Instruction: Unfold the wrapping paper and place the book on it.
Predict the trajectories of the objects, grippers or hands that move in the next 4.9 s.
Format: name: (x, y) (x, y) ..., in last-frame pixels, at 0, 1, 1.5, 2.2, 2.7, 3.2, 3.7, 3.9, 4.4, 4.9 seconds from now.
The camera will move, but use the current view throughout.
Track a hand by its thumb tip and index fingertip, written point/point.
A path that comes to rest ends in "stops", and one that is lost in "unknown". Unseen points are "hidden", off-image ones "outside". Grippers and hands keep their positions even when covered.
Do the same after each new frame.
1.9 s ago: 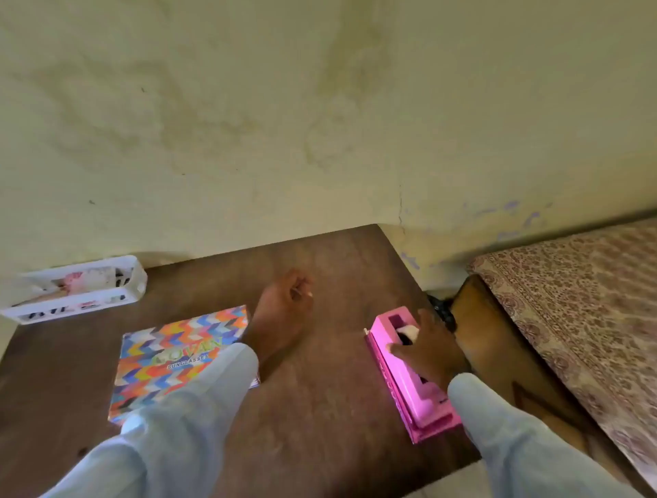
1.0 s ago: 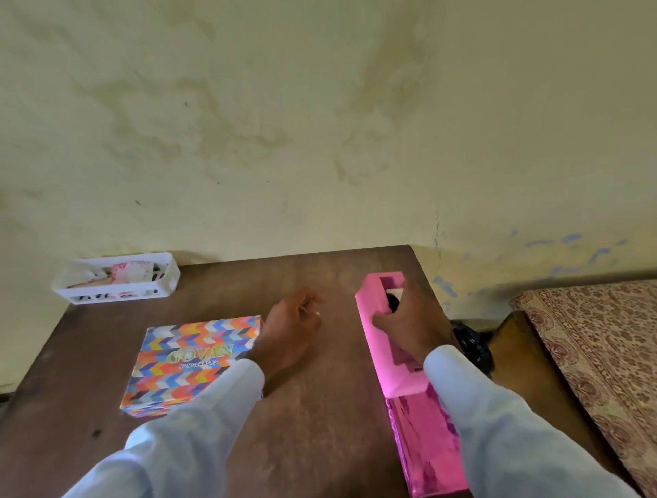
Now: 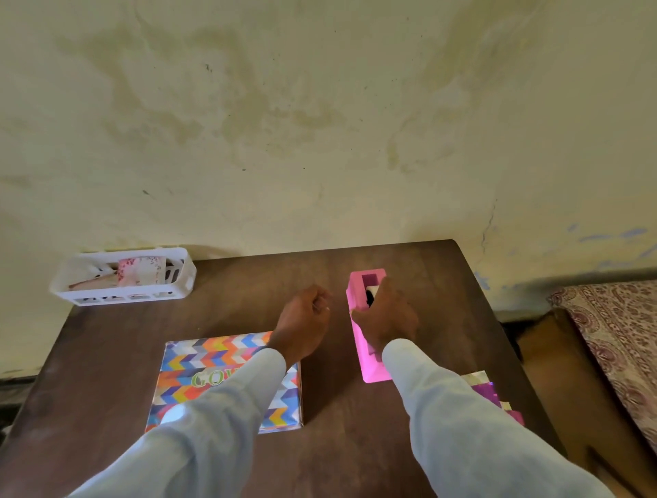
pink and silver foil wrapping paper: (491, 397) (491, 397) (498, 462) (375, 377) (339, 383) (281, 396) (273, 400) (272, 400) (259, 397) (259, 385)
left hand: (326, 299)/(330, 295) (336, 334)/(339, 337) (320, 387)/(328, 381) (309, 419)/(324, 384) (248, 418)/(270, 381) (230, 391)/(245, 398) (249, 412)/(251, 391) (246, 404)/(251, 389) (271, 393)/(259, 384) (270, 377)/(261, 369)
right hand: (353, 306)/(380, 285) (433, 379)/(459, 371) (461, 467)/(468, 457) (410, 384)/(404, 383) (364, 379)/(355, 368) (316, 396)/(299, 387) (317, 399)/(309, 398) (323, 387)/(321, 391) (323, 385)/(342, 359) (342, 366)/(363, 329)

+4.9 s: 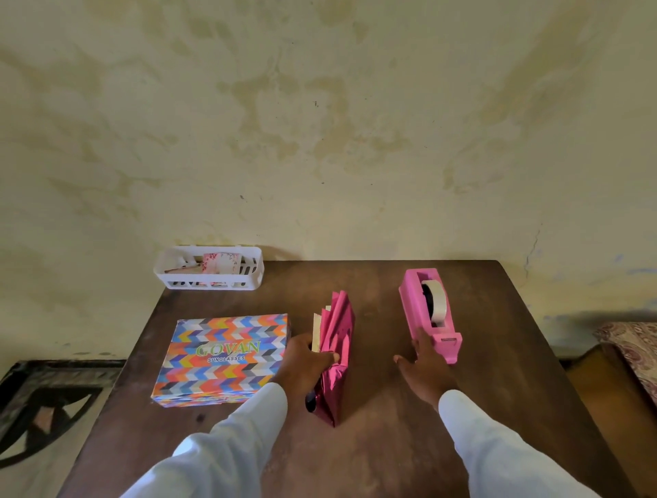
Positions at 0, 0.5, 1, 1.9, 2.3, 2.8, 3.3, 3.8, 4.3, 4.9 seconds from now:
pink and silver foil wrapping paper: (333, 355) (359, 351) (369, 381) (358, 361) (361, 367) (354, 406) (346, 371) (364, 353) (329, 365) (333, 387)
left hand: (338, 353)/(330, 347) (365, 365)/(363, 356) (318, 361)/(319, 359) (349, 372)/(344, 364) (309, 357)/(304, 351) (346, 370)/(335, 365) (326, 354)/(317, 354) (268, 352)/(261, 354) (249, 340)/(263, 344) (230, 358)/(230, 337)
right hand: (396, 357)/(415, 328) (355, 336)/(350, 343) (419, 385)/(410, 387) (377, 360)/(369, 361) (421, 466)/(428, 476) (338, 362)/(341, 328) (405, 339)/(407, 346) (469, 367)/(506, 372) (422, 344)/(424, 341) (387, 393)/(411, 356)

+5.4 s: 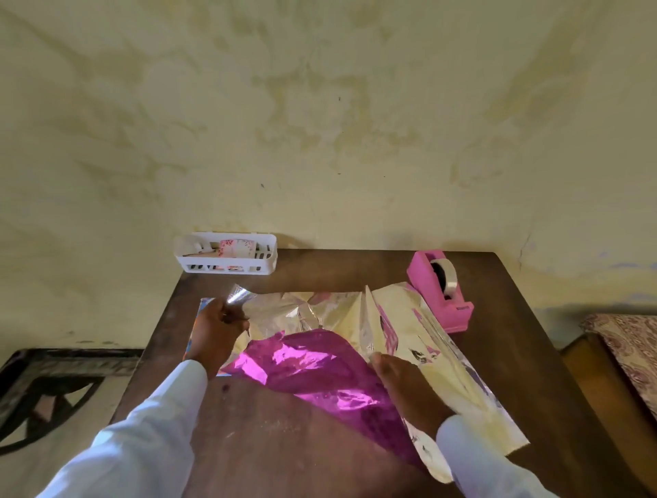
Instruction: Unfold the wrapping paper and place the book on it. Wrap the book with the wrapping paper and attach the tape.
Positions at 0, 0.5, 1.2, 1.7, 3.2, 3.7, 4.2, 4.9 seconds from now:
pink and silver foil wrapping paper: (354, 365) (348, 390) (340, 372) (330, 366) (309, 393) (325, 391) (319, 390) (321, 387)
colorful chevron-patterned box (book): (202, 313) (202, 313) (211, 332) (184, 305) (355, 366) (343, 377) (332, 370) (332, 370)
left hand: (247, 327)/(242, 317) (247, 318)/(247, 306) (209, 330)/(207, 343) (158, 312)/(161, 313) (271, 409)/(264, 361) (278, 376)/(269, 342) (272, 382)/(253, 354) (275, 347)/(274, 323)
right hand: (367, 355)/(367, 382) (290, 375)/(298, 353) (268, 360)/(285, 324) (269, 350)/(298, 312) (367, 327)/(369, 329) (370, 349)/(366, 350) (360, 342)/(356, 350) (371, 339)/(372, 322)

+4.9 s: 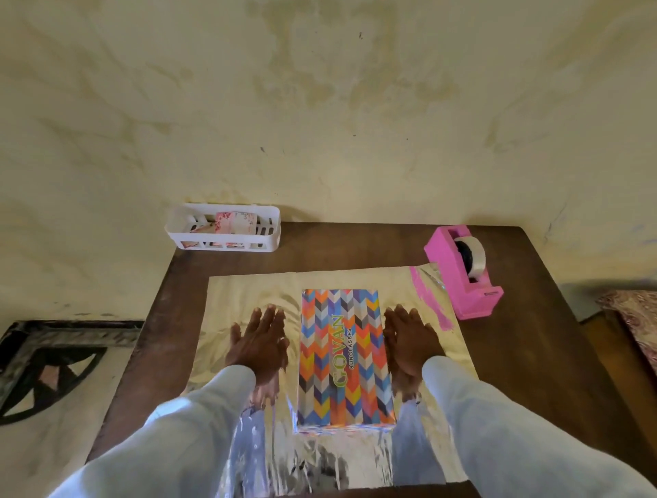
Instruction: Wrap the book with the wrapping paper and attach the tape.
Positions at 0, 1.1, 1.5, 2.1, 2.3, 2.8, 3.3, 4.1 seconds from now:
pink and silver foil wrapping paper: (334, 378) (329, 364) (329, 364) (329, 364) (329, 364) (327, 364) (320, 366) (318, 364)
colorful chevron-patterned box (book): (344, 357) (340, 346) (342, 351) (336, 351) (336, 351) (336, 351) (336, 351) (324, 354)
left hand: (283, 335)/(280, 307) (302, 354)/(316, 338) (304, 355)/(311, 340) (274, 350)/(268, 324) (287, 327)/(282, 308) (282, 337)/(277, 319) (283, 332)/(277, 315) (294, 348)/(290, 330)
right hand: (387, 326)/(388, 307) (383, 376)/(393, 341) (386, 371)/(393, 341) (413, 331)/(423, 315) (402, 327)/(410, 315) (381, 347)/(384, 327) (374, 368)/(387, 338) (343, 351)/(358, 324)

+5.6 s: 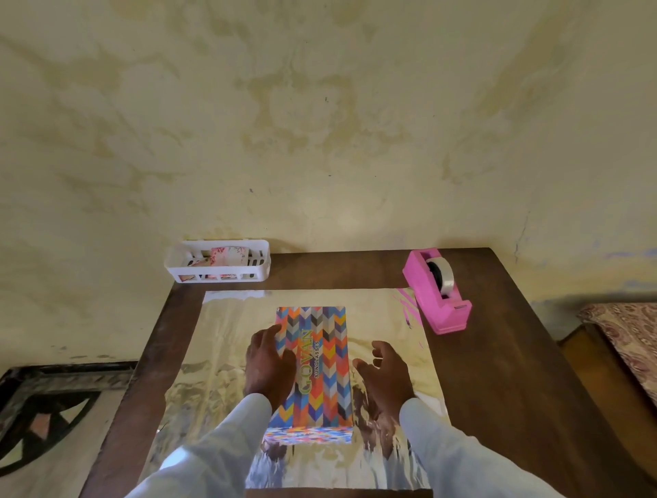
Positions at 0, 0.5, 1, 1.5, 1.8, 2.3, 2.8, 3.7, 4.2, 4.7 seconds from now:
pink and silver foil wrapping paper: (306, 382) (306, 382) (306, 382) (309, 385) (308, 385) (323, 388) (333, 375) (316, 386) (314, 392) (314, 393)
colorful chevron-patterned box (book): (311, 371) (311, 370) (310, 369) (309, 369) (309, 370) (308, 371) (313, 362) (296, 368) (301, 367) (303, 366)
left hand: (286, 349)/(278, 326) (272, 360)/(263, 342) (200, 385)/(170, 375) (187, 395)/(174, 397) (188, 389)/(173, 391) (221, 332)/(219, 332) (296, 395)/(300, 377) (259, 436)/(257, 393) (238, 342)/(223, 337) (208, 324)/(209, 324)
right hand: (356, 359)/(372, 343) (344, 362)/(355, 352) (328, 360)/(342, 345) (329, 361)/(343, 345) (330, 363)/(343, 347) (326, 375)/(343, 362) (312, 377)/(310, 387) (351, 385)/(343, 346) (360, 374)/(353, 352) (358, 387)/(349, 356)

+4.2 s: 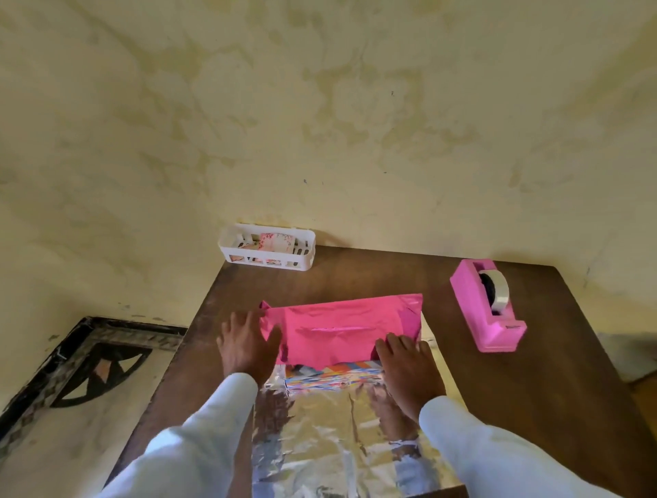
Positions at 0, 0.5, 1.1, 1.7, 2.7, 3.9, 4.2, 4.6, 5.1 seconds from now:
colorful chevron-patterned box (book): (334, 361) (334, 359) (335, 363) (335, 362) (349, 352) (349, 346) stops
left hand: (278, 326)/(264, 319) (251, 305)/(252, 305) (253, 297)/(251, 296) (242, 306)/(242, 310) (302, 377)/(315, 362) (325, 385)/(342, 365) (339, 373)/(349, 351) (308, 368)/(324, 337) (311, 368)/(324, 357)
right hand: (393, 379)/(388, 356) (389, 391)/(384, 358) (394, 386)/(387, 361) (394, 380)/(388, 357) (381, 415)/(385, 399) (424, 349)/(420, 337) (426, 343)/(423, 327) (417, 352)/(419, 336) (368, 373)/(375, 339)

